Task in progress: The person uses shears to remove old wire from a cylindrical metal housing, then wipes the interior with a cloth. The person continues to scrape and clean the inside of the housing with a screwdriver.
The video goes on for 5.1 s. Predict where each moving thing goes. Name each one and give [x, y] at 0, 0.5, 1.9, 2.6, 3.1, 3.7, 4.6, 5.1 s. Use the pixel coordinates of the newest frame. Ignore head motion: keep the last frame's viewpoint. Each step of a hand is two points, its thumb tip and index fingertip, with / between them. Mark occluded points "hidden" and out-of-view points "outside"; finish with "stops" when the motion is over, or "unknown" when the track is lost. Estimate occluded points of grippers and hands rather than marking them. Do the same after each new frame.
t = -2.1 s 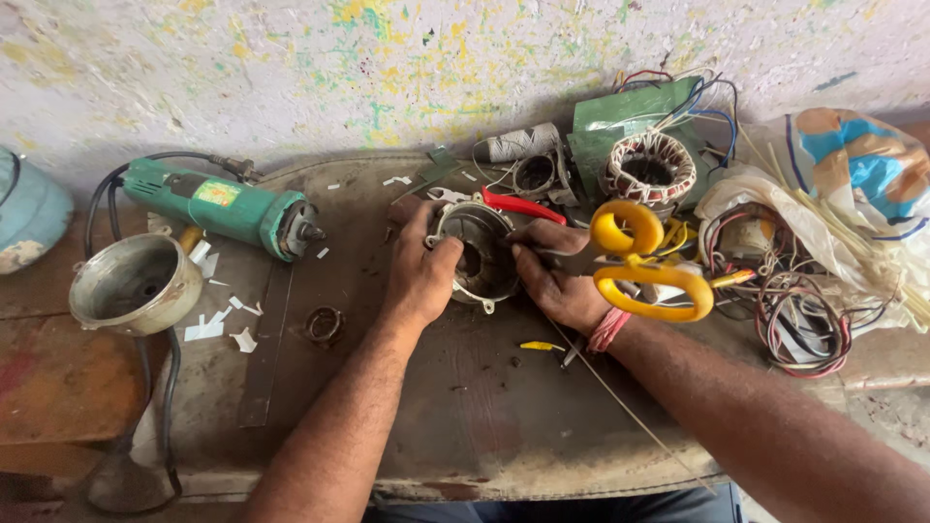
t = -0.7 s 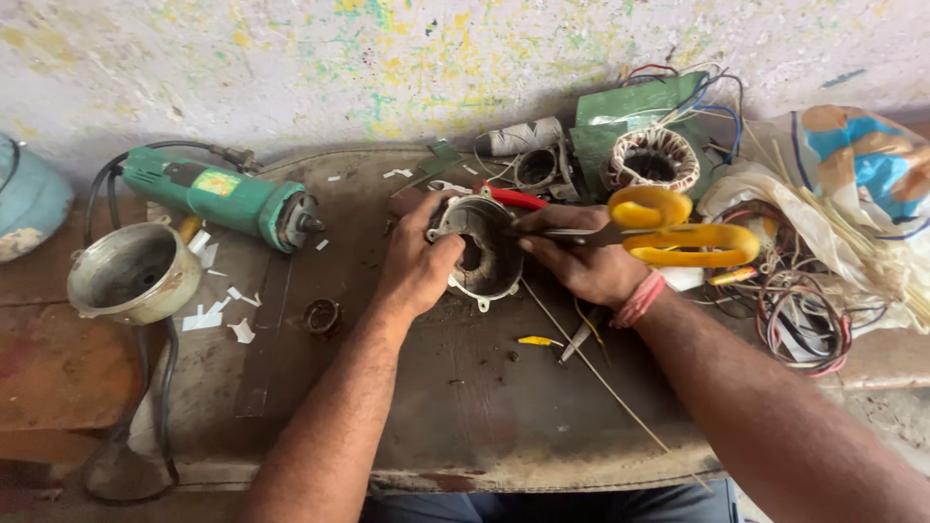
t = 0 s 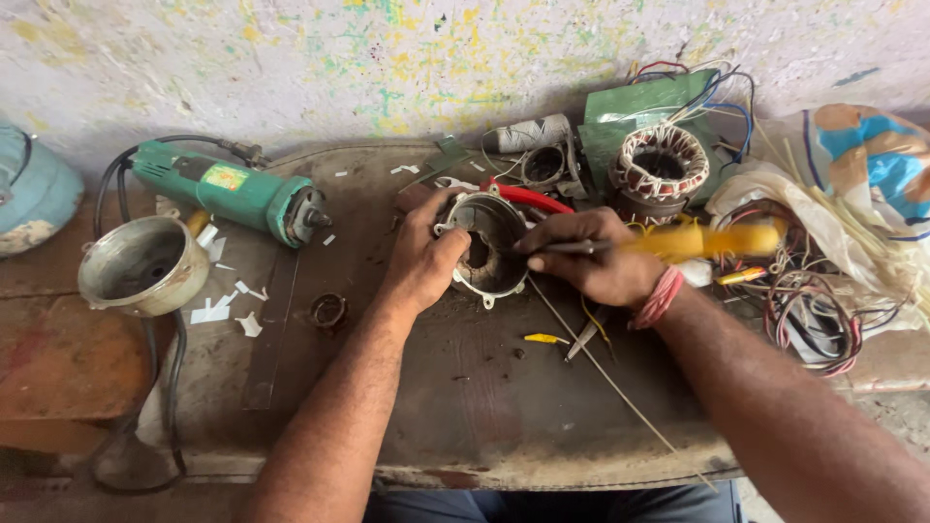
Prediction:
shallow round metal motor housing: [485, 245] [485, 248] [494, 248] [492, 250] [492, 247] [489, 248] [451, 309] [437, 261]
large yellow-handled shears: [635, 244] [597, 246] [618, 231] [621, 229] [618, 240] [629, 222] [713, 223] [716, 213]
left hand: [460, 234]/[471, 200] [464, 236]/[474, 203] [486, 234]/[481, 189] [488, 238]/[477, 190] [487, 232]/[482, 189] [475, 237]/[480, 193] [437, 362]/[483, 301] [439, 274]/[409, 213]
right hand: [527, 264]/[518, 251] [528, 253]/[521, 236] [526, 257]/[525, 243] [536, 242]/[532, 227] [535, 260]/[532, 245] [539, 252]/[537, 242] [591, 205]/[593, 193] [594, 203]/[583, 200]

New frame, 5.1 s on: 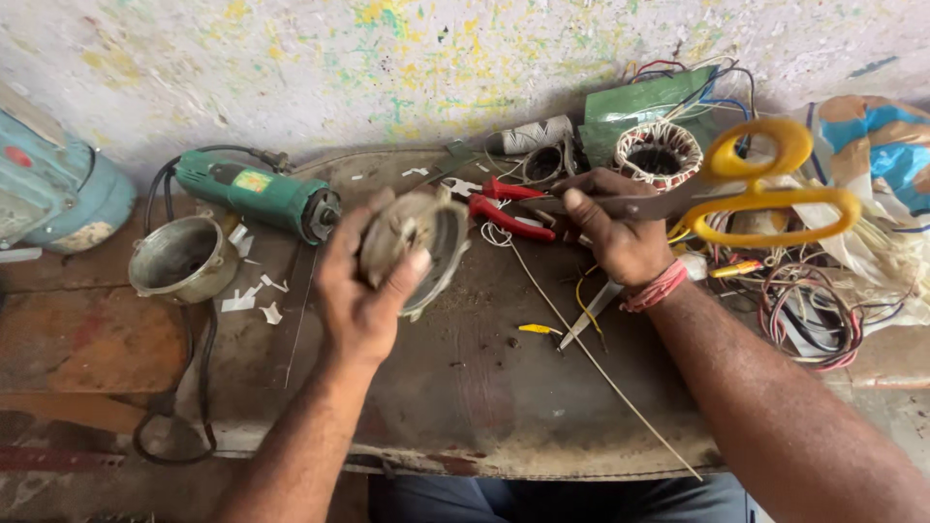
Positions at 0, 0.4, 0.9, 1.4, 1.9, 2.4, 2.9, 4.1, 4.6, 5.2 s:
shallow round metal motor housing: [416, 251] [482, 218] [484, 231] stops
large yellow-handled shears: [687, 202] [705, 194] [625, 219] [612, 233] [601, 227] [610, 206] [588, 230] [579, 243] [589, 238] [617, 216]
left hand: [416, 262]/[391, 209] [462, 203]/[460, 178] [456, 193]/[465, 180] [474, 211]/[476, 180] [476, 216]/[477, 186] [479, 218]/[480, 180] [473, 218]/[477, 185] [476, 216]/[478, 180] stops
right hand: [569, 196]/[562, 195] [594, 174]/[575, 180] [536, 241]/[533, 232] [520, 248]/[532, 235] [517, 244]/[514, 233] [528, 234]/[529, 222] [512, 256]/[517, 250] [512, 263]/[503, 250] [513, 259]/[517, 247] [521, 238]/[524, 232]

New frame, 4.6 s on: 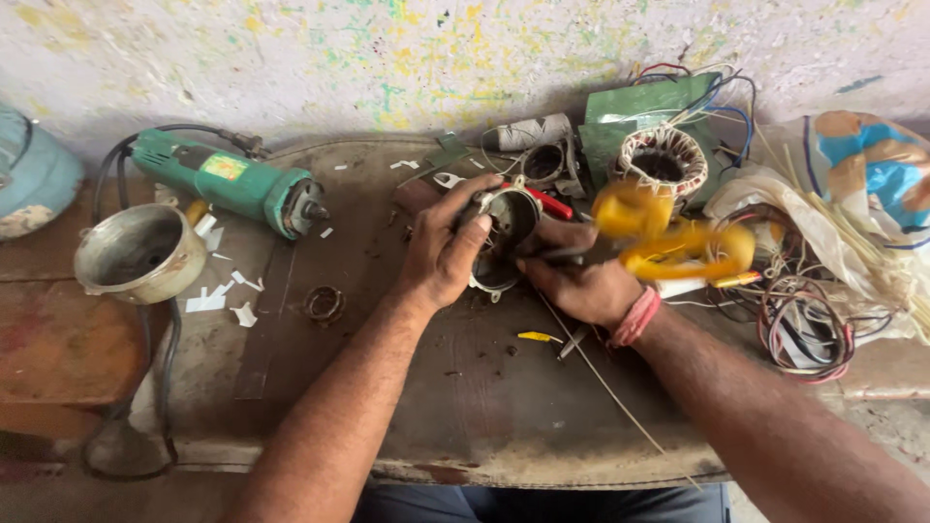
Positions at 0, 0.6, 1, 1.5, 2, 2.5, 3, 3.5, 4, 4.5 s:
shallow round metal motor housing: [500, 238] [503, 243] [503, 240] [495, 239] [547, 272] [515, 216] [495, 238] [509, 235] stops
large yellow-handled shears: [609, 248] [639, 227] [588, 262] [759, 234] [744, 221] [749, 223] [668, 226] [627, 272] [636, 240] [606, 280]
left hand: [489, 219]/[497, 179] [493, 222]/[501, 181] [490, 226]/[498, 185] [460, 215]/[479, 181] [526, 319]/[570, 265] [477, 245]/[476, 164] [494, 201]/[495, 207] [497, 203]/[508, 183] [492, 204]/[501, 181] [492, 207]/[501, 185]
right hand: [526, 267]/[531, 254] [535, 244]/[539, 238] [526, 257]/[530, 250] [625, 185]/[626, 189] [618, 183]/[619, 185] [621, 186]/[623, 185] [561, 252]/[562, 243] [539, 258]/[539, 246] [536, 262]/[546, 255] [532, 262]/[534, 252]

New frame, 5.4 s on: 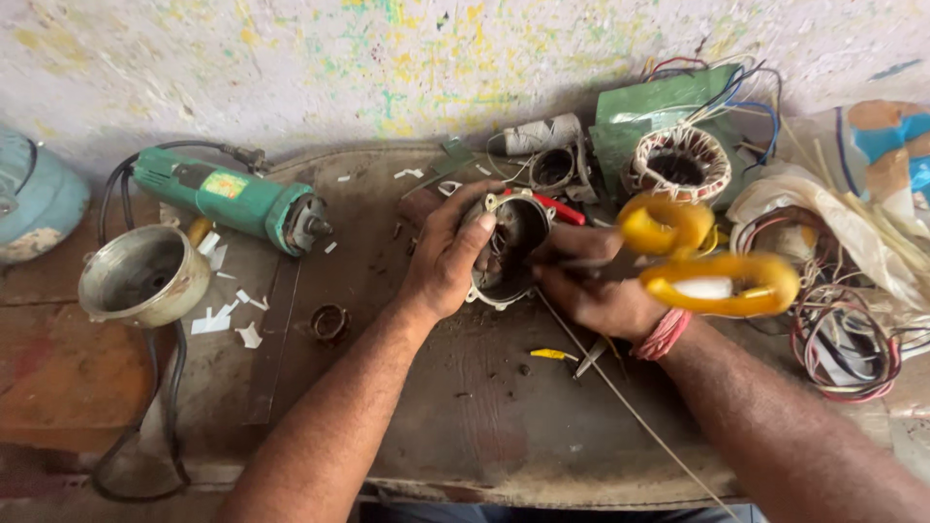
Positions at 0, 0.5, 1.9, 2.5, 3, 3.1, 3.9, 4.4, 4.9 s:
shallow round metal motor housing: [507, 248] [502, 251] [502, 260] [513, 270] [479, 231] [487, 233] [510, 252] stops
large yellow-handled shears: [629, 264] [631, 256] [697, 244] [704, 236] [687, 242] [644, 228] [658, 257] [626, 281] [639, 269]
left hand: [488, 222]/[501, 193] [486, 219]/[502, 192] [476, 249]/[506, 204] [522, 308]/[530, 237] [455, 224]/[465, 181] [466, 229]/[477, 186] [513, 247]/[504, 189] [515, 256]/[511, 191] [513, 257]/[510, 190]
right hand: [540, 275]/[541, 266] [542, 273]/[537, 264] [571, 259]/[573, 250] [603, 246]/[597, 236] [588, 260]/[586, 252] [585, 261]/[587, 250] [555, 276]/[543, 261] [555, 283]/[540, 271] [539, 284]/[542, 280]

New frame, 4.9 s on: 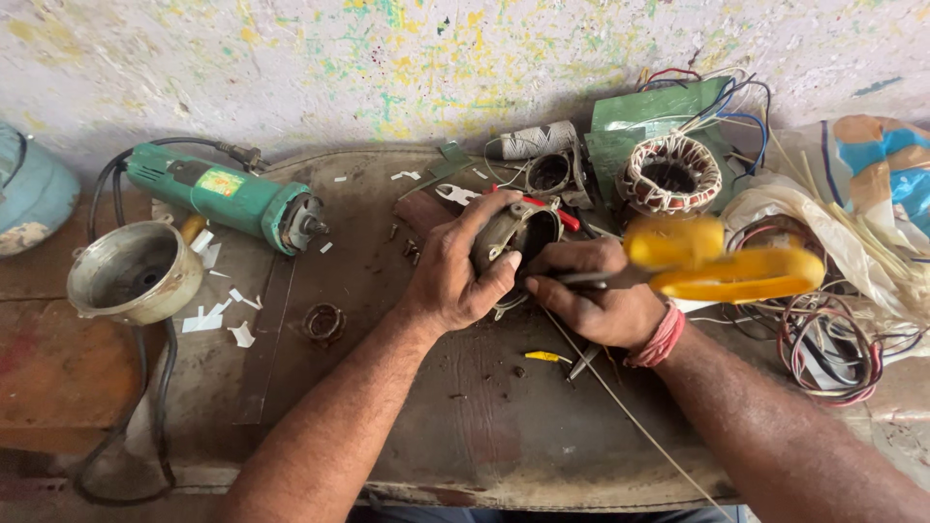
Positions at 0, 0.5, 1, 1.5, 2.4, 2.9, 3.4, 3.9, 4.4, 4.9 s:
large yellow-handled shears: [638, 273] [645, 245] [633, 250] [639, 254] [627, 260] [632, 232] [626, 248] [634, 229] [664, 262] [798, 250]
left hand: [514, 258]/[511, 192] [514, 261]/[512, 193] [510, 255]/[515, 190] [515, 257]/[515, 194] [527, 255]/[516, 188] [520, 259]/[516, 189] [523, 258]/[514, 191] [521, 256]/[515, 192] [507, 256]/[509, 192] [504, 308]/[539, 236]
right hand: [538, 286]/[542, 282] [544, 263]/[543, 255] [541, 273]/[543, 265] [543, 284]/[544, 276] [536, 281]/[537, 280] [530, 272]/[527, 272] [537, 277]/[536, 276] [537, 269]/[537, 278] [564, 252]/[566, 249] [670, 187]/[653, 190]

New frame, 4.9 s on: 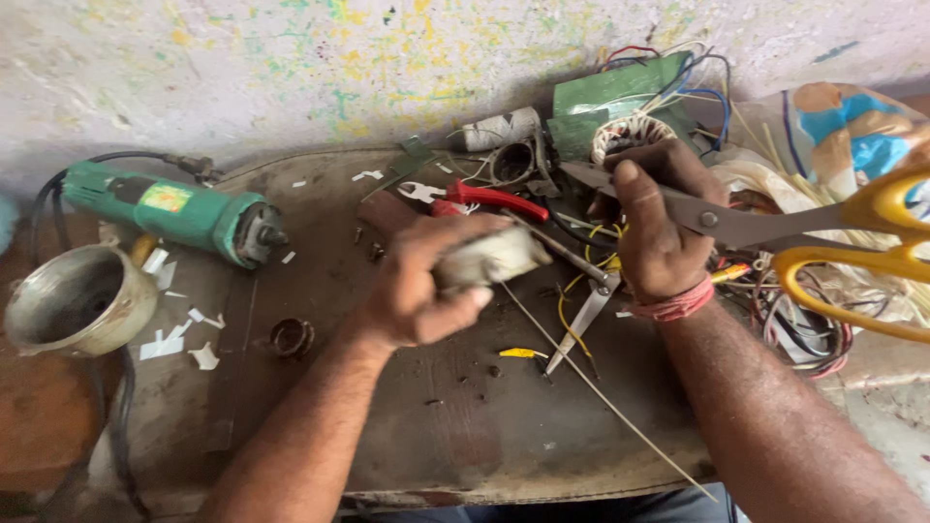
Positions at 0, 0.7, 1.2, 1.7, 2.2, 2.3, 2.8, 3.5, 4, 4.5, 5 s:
shallow round metal motor housing: [490, 257] [468, 238] [487, 233] [469, 243] [471, 245] stops
large yellow-handled shears: [759, 230] [741, 223] [631, 240] [619, 239] [592, 234] [586, 250] [593, 242] [591, 240] [582, 251] [591, 235] [593, 236]
left hand: [469, 307]/[502, 230] [460, 240]/[455, 200] [481, 259]/[456, 166] [463, 228]/[452, 183] [458, 223]/[453, 187] [460, 223]/[456, 187] [468, 240]/[459, 187] [469, 245]/[459, 188] [468, 243]/[460, 190] [473, 251]/[463, 190] [474, 248]/[465, 191]
right hand: [629, 172]/[613, 176] [604, 188]/[593, 192] [529, 240]/[528, 235] [519, 258]/[516, 250] [491, 277]/[492, 277] [498, 272]/[499, 264] [492, 284]/[492, 279] [498, 286]/[491, 279] [501, 284]/[496, 272] [497, 280]/[495, 275] [504, 279]/[505, 268]

